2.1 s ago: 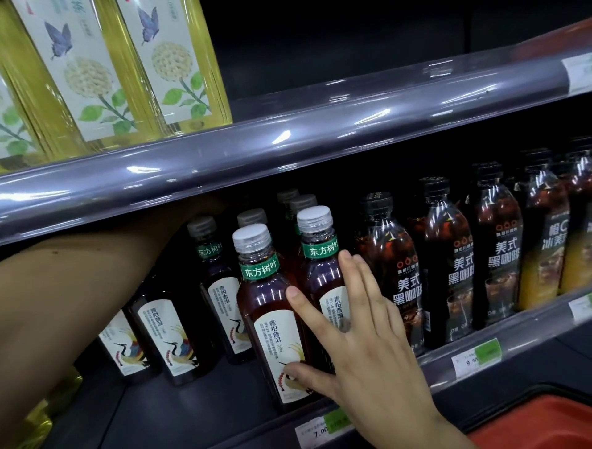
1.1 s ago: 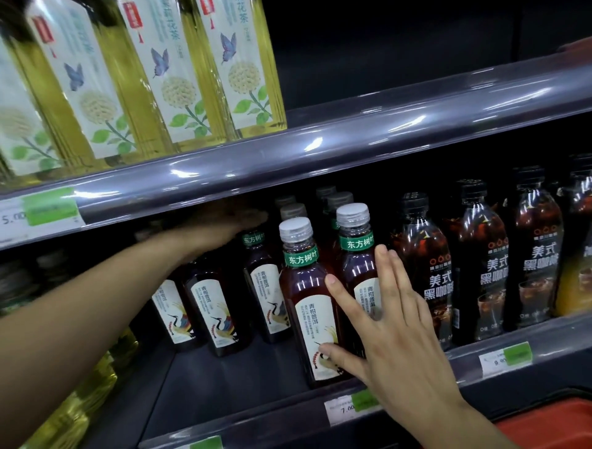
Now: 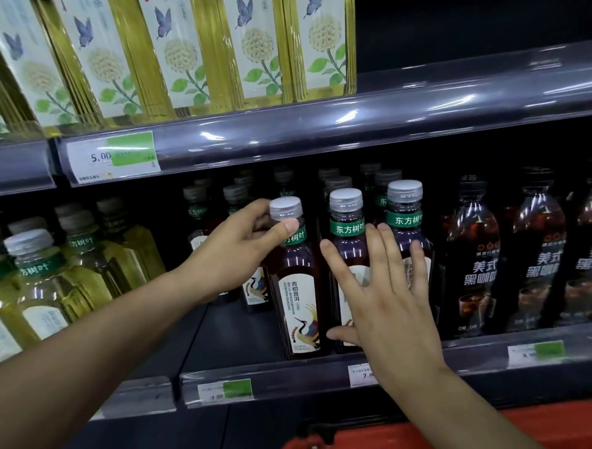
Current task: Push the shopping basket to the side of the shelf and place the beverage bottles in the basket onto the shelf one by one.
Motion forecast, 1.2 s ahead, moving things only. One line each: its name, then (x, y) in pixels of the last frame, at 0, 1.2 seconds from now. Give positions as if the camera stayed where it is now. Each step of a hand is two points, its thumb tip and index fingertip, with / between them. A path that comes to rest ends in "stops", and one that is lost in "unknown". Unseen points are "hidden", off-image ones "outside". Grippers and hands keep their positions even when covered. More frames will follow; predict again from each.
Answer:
left hand: (292, 222)/(298, 208) (319, 351)/(306, 303)
right hand: (329, 342)/(336, 239) (328, 221)/(362, 216)

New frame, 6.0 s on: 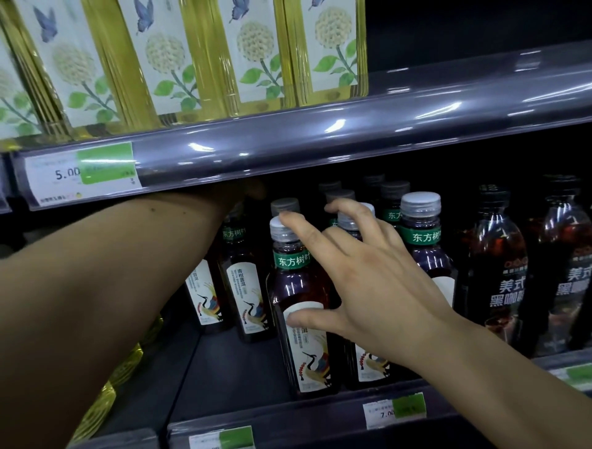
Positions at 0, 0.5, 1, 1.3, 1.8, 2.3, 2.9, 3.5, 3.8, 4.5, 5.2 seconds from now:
dark tea bottle with white cap: (245, 278) (245, 278) (245, 278) (245, 278) (245, 278) (245, 278) (245, 278) (245, 278) (238, 278) (226, 322) (235, 309)
right hand: (288, 317)/(293, 210) (289, 312)/(292, 215) (288, 308)/(292, 215) (331, 240)/(331, 183) (346, 244)/(346, 200) (345, 242)/(341, 199) (351, 237)/(347, 196) (253, 304)/(291, 199) (295, 361)/(265, 224) (287, 365)/(261, 225) (287, 367)/(263, 227)

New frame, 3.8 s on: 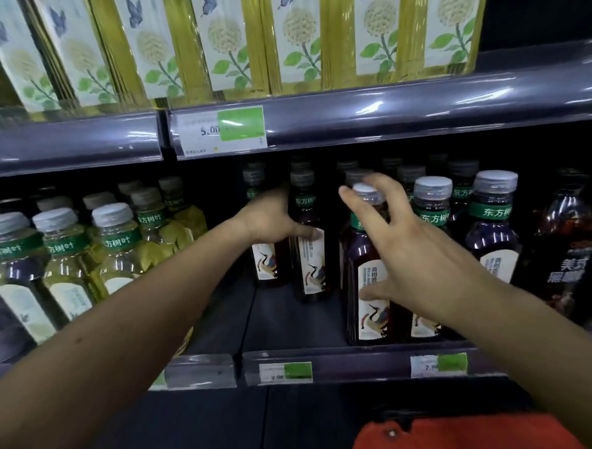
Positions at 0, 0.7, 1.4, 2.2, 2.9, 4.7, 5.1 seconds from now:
dark tea bottle with white cap: (309, 238) (312, 270) (309, 263) (316, 248) (314, 271) stops
left hand: (321, 237)/(312, 205) (318, 274)/(318, 218) (323, 297)/(305, 235) (324, 280)/(312, 237) (312, 322)/(313, 276) (295, 166)/(301, 173) unknown
right hand: (364, 310)/(349, 189) (359, 312)/(346, 190) (358, 313)/(346, 192) (360, 315)/(346, 193) (359, 314)/(349, 192) (365, 326)/(349, 207) (367, 332)/(350, 208)

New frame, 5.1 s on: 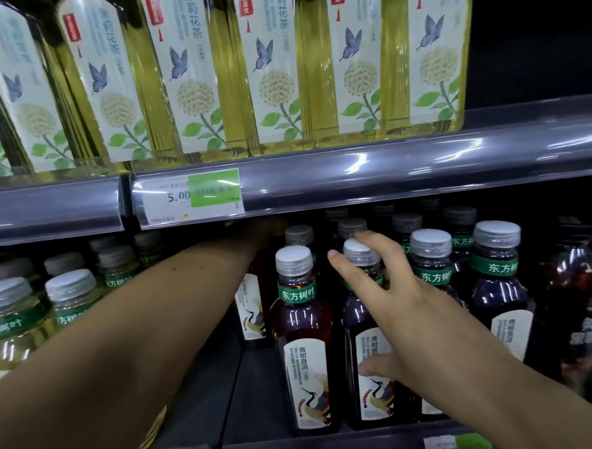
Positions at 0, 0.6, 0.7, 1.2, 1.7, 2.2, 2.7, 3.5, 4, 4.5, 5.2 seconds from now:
dark tea bottle with white cap: (250, 294) (250, 294) (250, 294) (250, 294) (250, 294) (250, 294) (250, 282) (246, 340) (249, 342) (255, 343) (255, 343)
dark tea bottle with white cap: hidden hidden hidden hidden hidden hidden (232, 280) (232, 280) (232, 280) (255, 281) (252, 291)
right hand: (370, 419)/(341, 266) (367, 412)/(339, 260) (368, 415)/(341, 259) (369, 415)/(342, 266) (362, 404)/(337, 258) (364, 406)/(339, 262) (362, 393)/(336, 255) (370, 407)/(343, 266) (368, 404)/(338, 265) (372, 416)/(336, 261) (371, 403)/(340, 265)

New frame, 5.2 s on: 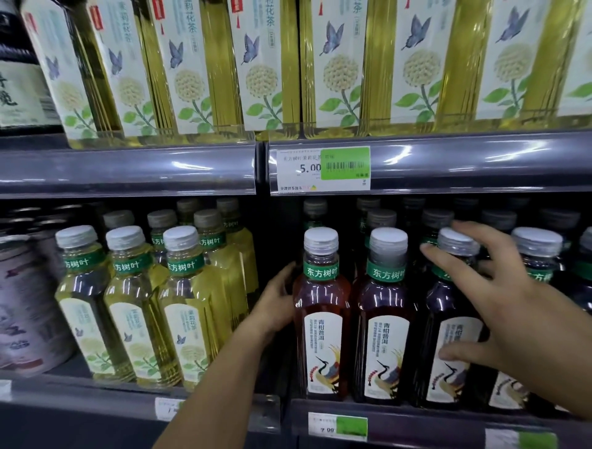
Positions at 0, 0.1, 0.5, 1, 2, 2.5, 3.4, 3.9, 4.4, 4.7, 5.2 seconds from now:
dark tea bottle with white cap: (322, 317) (322, 317) (322, 317) (318, 302) (329, 299) stops
dark tea bottle with white cap: (316, 267) (323, 266) (326, 266) (328, 269) (328, 269) (328, 269) hidden hidden hidden hidden hidden
left hand: (314, 302)/(300, 270) (319, 306)/(311, 282) (321, 298)/(312, 285) (338, 361)/(301, 289) (310, 276)/(330, 275) (302, 255)/(336, 262) (404, 378)/(371, 355) outside outside outside outside
right hand: (450, 385)/(429, 252) (450, 384)/(429, 253) (446, 380)/(427, 249) (419, 313)/(431, 251) (374, 290)/(402, 214) (363, 275)/(385, 215) outside/(559, 367) outside outside unknown

